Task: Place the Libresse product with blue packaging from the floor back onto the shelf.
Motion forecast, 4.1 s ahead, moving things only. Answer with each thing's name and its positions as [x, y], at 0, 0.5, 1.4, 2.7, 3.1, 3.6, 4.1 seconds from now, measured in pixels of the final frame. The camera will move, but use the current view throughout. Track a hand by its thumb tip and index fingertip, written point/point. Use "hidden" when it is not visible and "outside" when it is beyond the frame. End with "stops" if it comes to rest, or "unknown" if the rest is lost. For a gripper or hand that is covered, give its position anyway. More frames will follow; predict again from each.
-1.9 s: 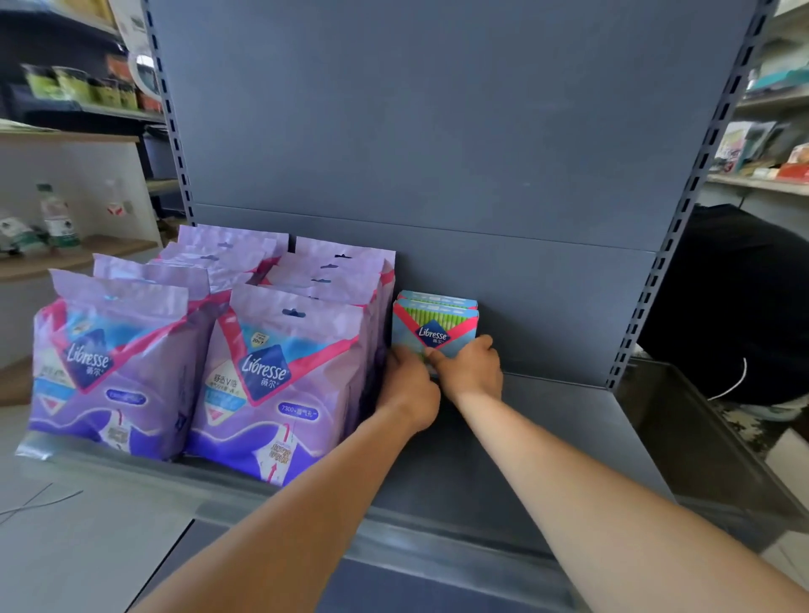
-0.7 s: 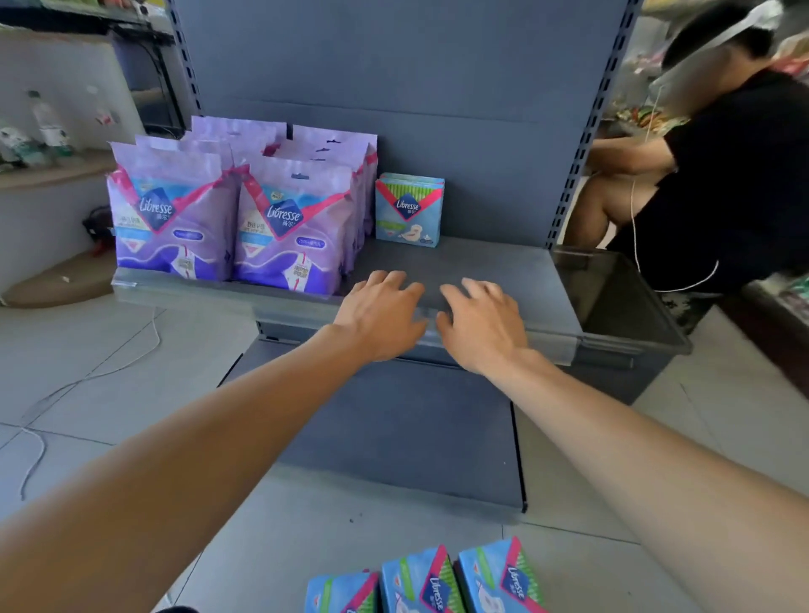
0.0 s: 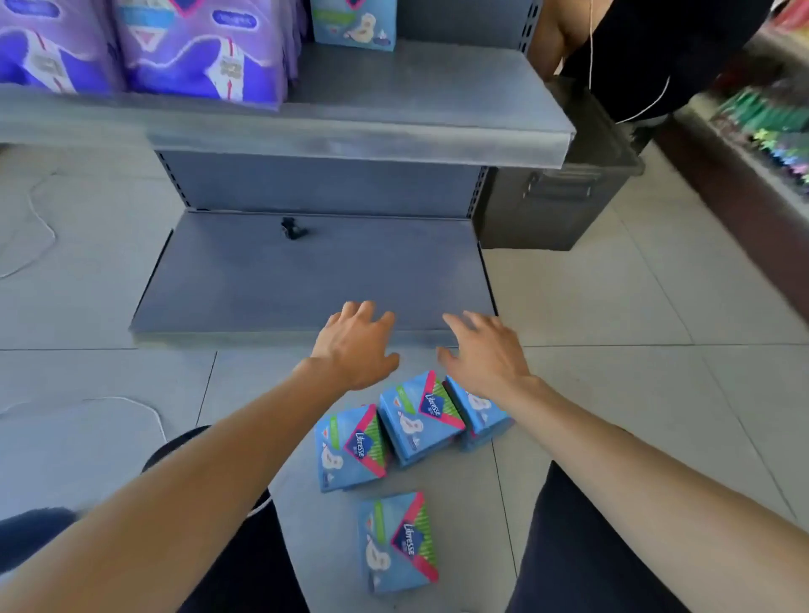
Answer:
blue Libresse pack: [350, 446] [350, 446] [340, 472] [354, 436] [300, 420] [280, 429] [275, 430]
blue Libresse pack: [421, 412] [421, 412] [410, 447] [400, 560] stops
left hand: [399, 352]/[390, 315] [391, 423]/[381, 382] [383, 434]/[368, 395] [356, 414]/[351, 407] [298, 403]/[287, 396] [279, 410]/[271, 403] [276, 407]/[268, 399]
right hand: [439, 348]/[447, 312] [400, 432]/[398, 365] [413, 449]/[402, 394] [376, 457]/[374, 381] [340, 458]/[361, 402] [347, 467]/[332, 416] [355, 438]/[344, 425]

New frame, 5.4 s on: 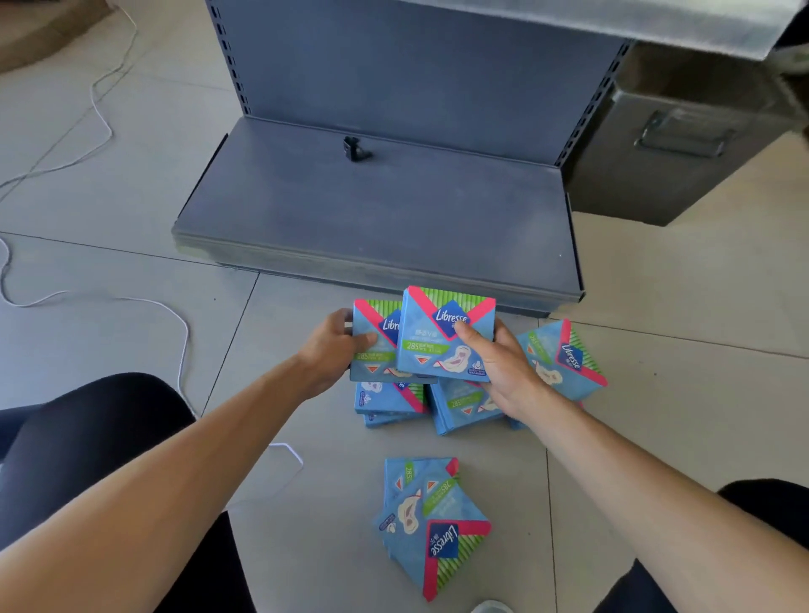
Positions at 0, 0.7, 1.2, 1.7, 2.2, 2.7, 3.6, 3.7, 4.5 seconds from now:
blue Libresse pack: [383, 340] [481, 99] outside outside outside outside outside stops
blue Libresse pack: [445, 334] [643, 70] outside outside outside outside outside stops
left hand: [372, 340]/[369, 329] [503, 64]/[535, 30] outside outside outside outside outside outside [547, 299]/[559, 257]
right hand: [453, 324]/[459, 322] [701, 38]/[693, 44] outside outside outside outside outside outside [629, 330]/[642, 317]

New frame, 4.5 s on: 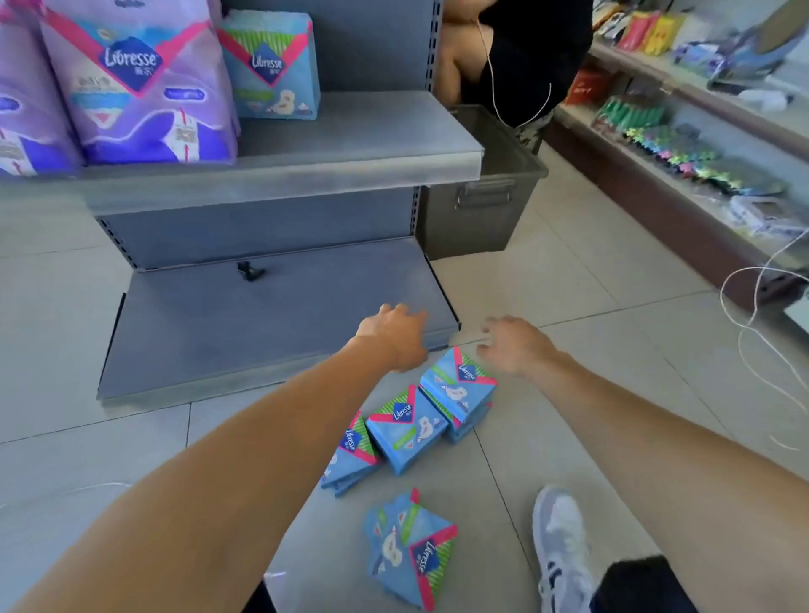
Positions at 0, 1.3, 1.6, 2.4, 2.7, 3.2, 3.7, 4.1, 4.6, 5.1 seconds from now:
blue Libresse pack: [458, 383] [545, 418] [529, 400] [417, 388] [406, 374] [412, 328] [394, 194] [372, 15] [382, 77] [368, 68]
blue Libresse pack: hidden [466, 391] [468, 387] [372, 377] [411, 422] [394, 290] [386, 195] [380, 118] [371, 20] [362, 19]
left hand: [422, 346]/[421, 315] [459, 398]/[438, 371] [464, 385]/[454, 363] [410, 357]/[417, 354] [416, 333]/[412, 353] [392, 330]/[387, 322] [367, 209]/[366, 175] [333, 23]/outside [347, 71]/[329, 48] [349, 73]/[344, 83]
right hand: [479, 346]/[486, 333] [545, 414]/[549, 419] [532, 398]/[533, 401] [424, 389]/[418, 371] [412, 375]/[406, 358] [415, 322]/[418, 320] [396, 177]/[404, 179] [373, 31]/outside [387, 79]/[403, 1] [375, 67]/[383, 15]

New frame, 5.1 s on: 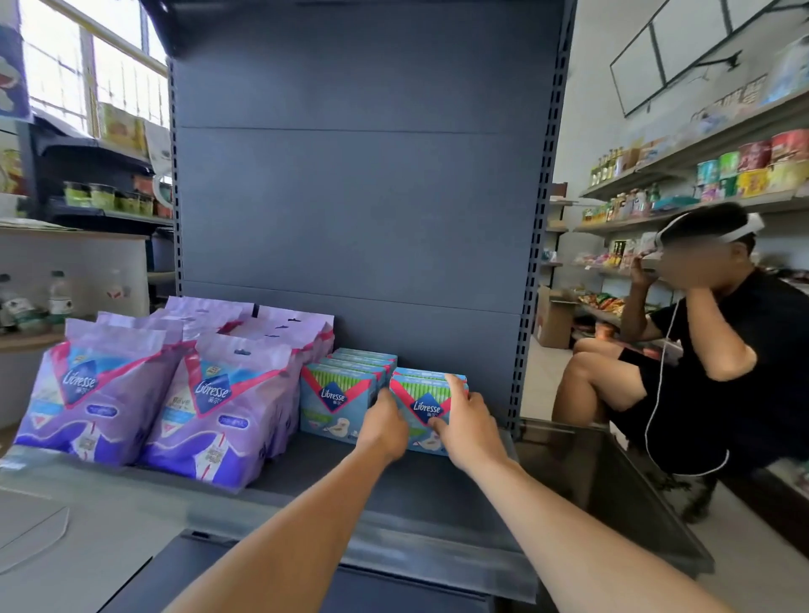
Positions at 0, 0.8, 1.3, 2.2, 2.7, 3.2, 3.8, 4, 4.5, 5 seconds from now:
blue Libresse pack: [426, 412] [415, 394] [414, 392] [430, 397] stops
blue Libresse pack: [430, 373] [423, 361] [419, 359] stops
left hand: [402, 416]/[401, 420] [414, 420]/[414, 412] [415, 439]/[417, 406] [356, 562]/[365, 494] outside outside outside outside outside outside
right hand: [430, 414]/[449, 373] [418, 398]/[439, 368] [427, 398]/[442, 354] [423, 562]/[433, 509] outside outside outside outside outside outside

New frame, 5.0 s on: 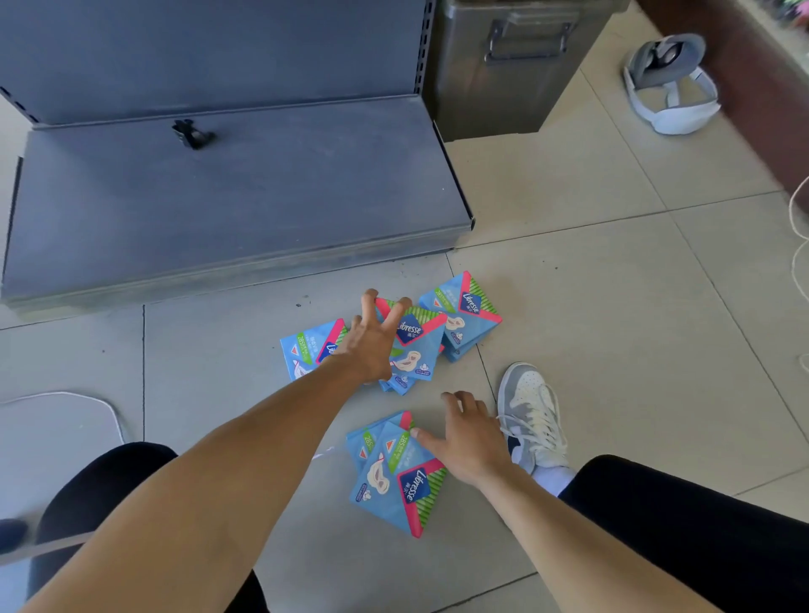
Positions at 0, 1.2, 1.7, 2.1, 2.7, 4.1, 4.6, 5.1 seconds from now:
blue Libresse pack: [399, 478] [392, 396] [339, 207] outside outside outside outside outside
blue Libresse pack: [408, 339] [283, 347] [198, 202] [127, 60] outside outside hidden outside
left hand: [385, 377]/[406, 305] [273, 362]/[277, 344] [198, 215]/[211, 195] [121, 89]/[145, 70] outside outside outside outside
right hand: [413, 424]/[444, 393] [391, 408]/[393, 381] [326, 220]/[373, 168] outside outside outside outside outside

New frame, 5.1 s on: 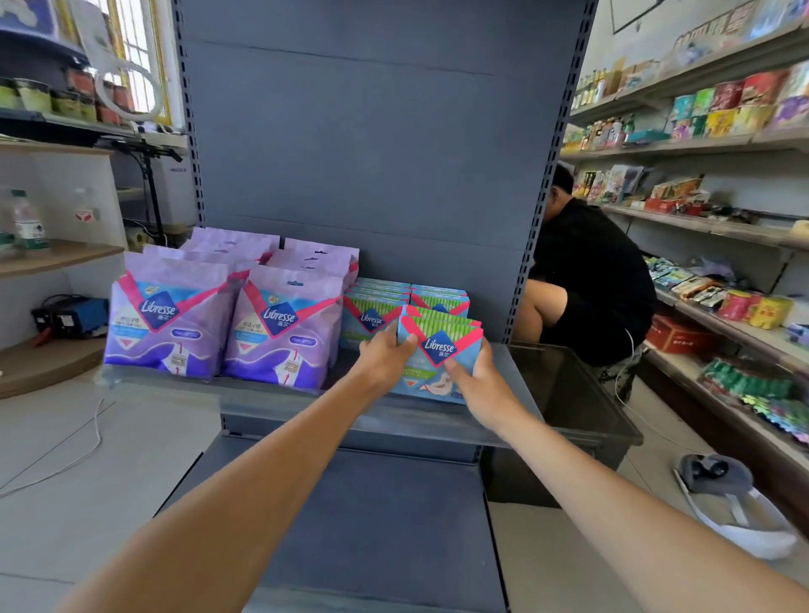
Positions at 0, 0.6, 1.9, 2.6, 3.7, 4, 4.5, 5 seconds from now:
blue Libresse pack: [437, 359] [447, 334] [435, 335] stops
left hand: [418, 333]/[420, 342] [416, 337]/[413, 301] [449, 406]/[443, 362] outside outside outside outside outside/[299, 587]
right hand: [438, 357]/[459, 335] [448, 351]/[470, 327] [459, 406]/[461, 372] outside outside outside outside outside/[400, 611]

